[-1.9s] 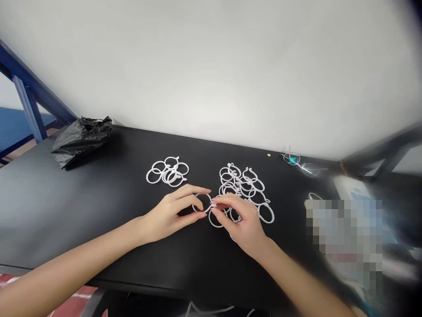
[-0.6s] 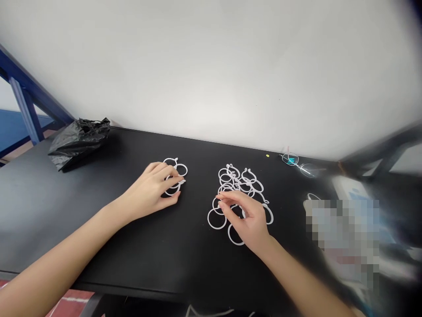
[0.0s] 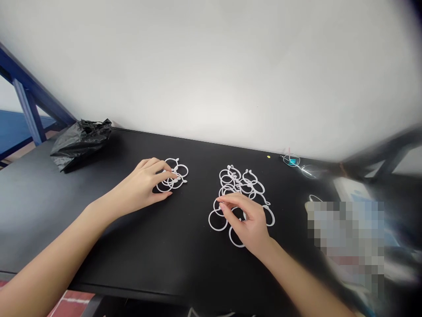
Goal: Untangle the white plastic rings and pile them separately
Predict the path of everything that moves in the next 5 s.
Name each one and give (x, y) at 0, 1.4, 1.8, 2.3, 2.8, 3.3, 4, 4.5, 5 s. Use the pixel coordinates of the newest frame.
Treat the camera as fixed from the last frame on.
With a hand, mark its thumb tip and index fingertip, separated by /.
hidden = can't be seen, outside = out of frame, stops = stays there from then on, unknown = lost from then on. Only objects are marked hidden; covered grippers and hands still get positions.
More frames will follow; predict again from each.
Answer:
white plastic ring: (164, 184) (161, 196) stops
white plastic ring: (218, 219) (209, 219) (208, 208) (202, 211) (200, 213) (198, 210) (159, 171) stops
left hand: (170, 189)/(176, 180) (201, 226)/(199, 225) (201, 218)/(203, 222) (197, 199)/(201, 204) (204, 228)/(209, 205) (200, 219)/(205, 197) (166, 173)/(163, 169) (172, 172)/(171, 162) (192, 203)/(199, 202)
right hand: (224, 204)/(217, 203) (223, 205)/(217, 205) (224, 205)/(217, 203) (218, 217)/(211, 208) (217, 218)/(210, 217) (216, 220)/(213, 203) (224, 211)/(219, 203) (227, 203)/(221, 200) (217, 208)/(213, 204)

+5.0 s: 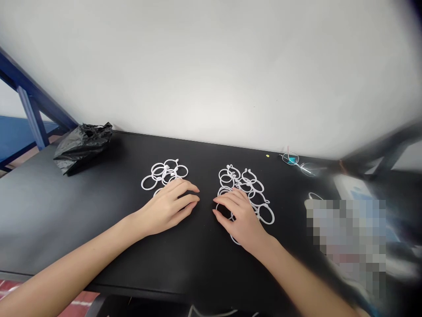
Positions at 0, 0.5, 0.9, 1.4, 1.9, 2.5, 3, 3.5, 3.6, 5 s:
white plastic ring: hidden (224, 198) (226, 198) (218, 210) (203, 204) (201, 210) (199, 207) (198, 207) (198, 207) (149, 183)
left hand: (192, 203)/(199, 201) (193, 203)/(199, 203) (193, 204)/(199, 205) (206, 230)/(221, 213) (202, 215)/(205, 217) (206, 224)/(208, 201) (205, 219)/(205, 201) (203, 218)/(204, 201) (203, 218)/(204, 199) (154, 159)/(156, 155)
right hand: (217, 207)/(213, 204) (227, 198)/(218, 199) (239, 195)/(232, 190) (224, 202)/(219, 200) (216, 214)/(211, 208) (216, 218)/(209, 217) (220, 217)/(209, 209) (220, 214)/(207, 209) (219, 215)/(208, 208) (236, 204)/(225, 200)

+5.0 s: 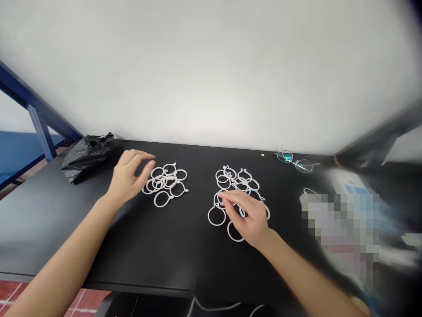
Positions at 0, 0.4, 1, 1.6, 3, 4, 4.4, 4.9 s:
white plastic ring: (217, 216) (217, 216) (214, 213) (196, 214) (178, 185) (180, 182) stops
white plastic ring: hidden hidden hidden (219, 202) (219, 202) (215, 204) (202, 209) (197, 210)
left hand: (152, 163)/(154, 160) (166, 174)/(163, 178) (215, 215)/(209, 205) (206, 211)/(210, 207) (188, 190)/(186, 182) (202, 213)/(206, 211) (204, 213)/(199, 217) (206, 221)/(201, 208)
right hand: (229, 201)/(218, 197) (217, 205)/(214, 202) (219, 203)/(212, 202) (210, 216)/(208, 216) (223, 203)/(214, 200) (214, 209)/(209, 213) (210, 215)/(208, 207) (212, 211)/(209, 195)

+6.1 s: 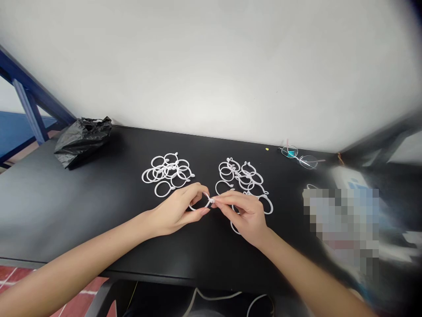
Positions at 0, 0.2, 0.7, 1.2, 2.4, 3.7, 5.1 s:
white plastic ring: (200, 202) (200, 202) (192, 189) (185, 187) (189, 169) stops
white plastic ring: (223, 188) (223, 188) (223, 188) (223, 189) (208, 201) (203, 199) (183, 191)
left hand: (207, 207)/(208, 200) (207, 207)/(208, 199) (199, 193)/(199, 183) (192, 189)/(192, 181) (206, 207)/(197, 209) (204, 204)/(210, 194) (187, 179)/(193, 172)
right hand: (219, 204)/(211, 202) (219, 205)/(211, 204) (221, 195)/(217, 192) (220, 197)/(216, 197) (217, 204)/(214, 196) (223, 202)/(212, 199) (225, 194)/(217, 192)

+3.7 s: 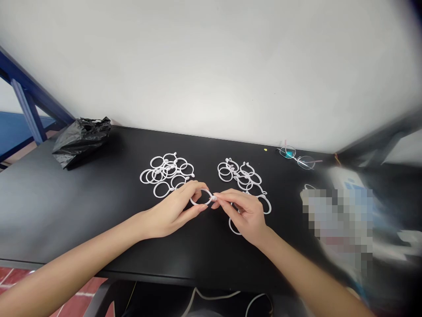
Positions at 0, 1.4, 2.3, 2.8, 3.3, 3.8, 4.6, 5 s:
white plastic ring: (201, 198) (181, 191) (178, 181) (178, 181) (178, 181) (178, 181) (178, 181) hidden
white plastic ring: (225, 174) (225, 174) (224, 184) (213, 197) (204, 206) (196, 211) (195, 210) (183, 192)
left hand: (203, 203)/(208, 194) (186, 179)/(192, 172) (204, 207)/(209, 208) (210, 212)/(204, 209) (201, 213)/(193, 212) (206, 214)/(204, 209) (206, 215)/(202, 209) (191, 185)/(192, 177)
right hand: (221, 202)/(211, 199) (224, 194)/(216, 191) (226, 189)/(220, 190) (214, 212)/(205, 212) (218, 206)/(211, 204) (210, 213)/(206, 211) (211, 215)/(205, 206) (226, 195)/(220, 191)

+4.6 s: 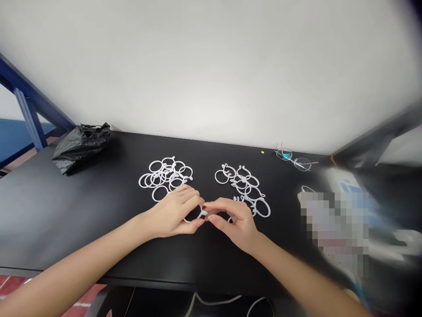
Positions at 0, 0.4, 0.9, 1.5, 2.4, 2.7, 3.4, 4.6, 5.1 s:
white plastic ring: (193, 212) (181, 195) (180, 199) hidden hidden hidden (180, 200) hidden hidden
white plastic ring: (222, 176) (222, 176) (222, 176) (223, 183) (207, 199) (203, 202) (199, 198) (178, 188) (178, 188)
white plastic ring: (229, 173) (229, 173) (229, 173) (215, 179) (216, 181) (216, 181) (216, 181) (213, 191) (202, 205)
left hand: (203, 217)/(199, 212) (189, 188)/(190, 180) (188, 189)/(190, 187) (198, 206)/(199, 204) (207, 209)/(212, 193) (208, 209)/(209, 198) (203, 204)/(204, 194) (202, 209)/(206, 204) (203, 211)/(207, 196)
right hand: (208, 217)/(202, 208) (223, 197)/(217, 193) (225, 192)/(220, 191) (225, 192)/(220, 189) (216, 210)/(214, 191) (217, 205)/(209, 198) (217, 204)/(211, 191) (221, 196)/(213, 195) (214, 210)/(203, 208)

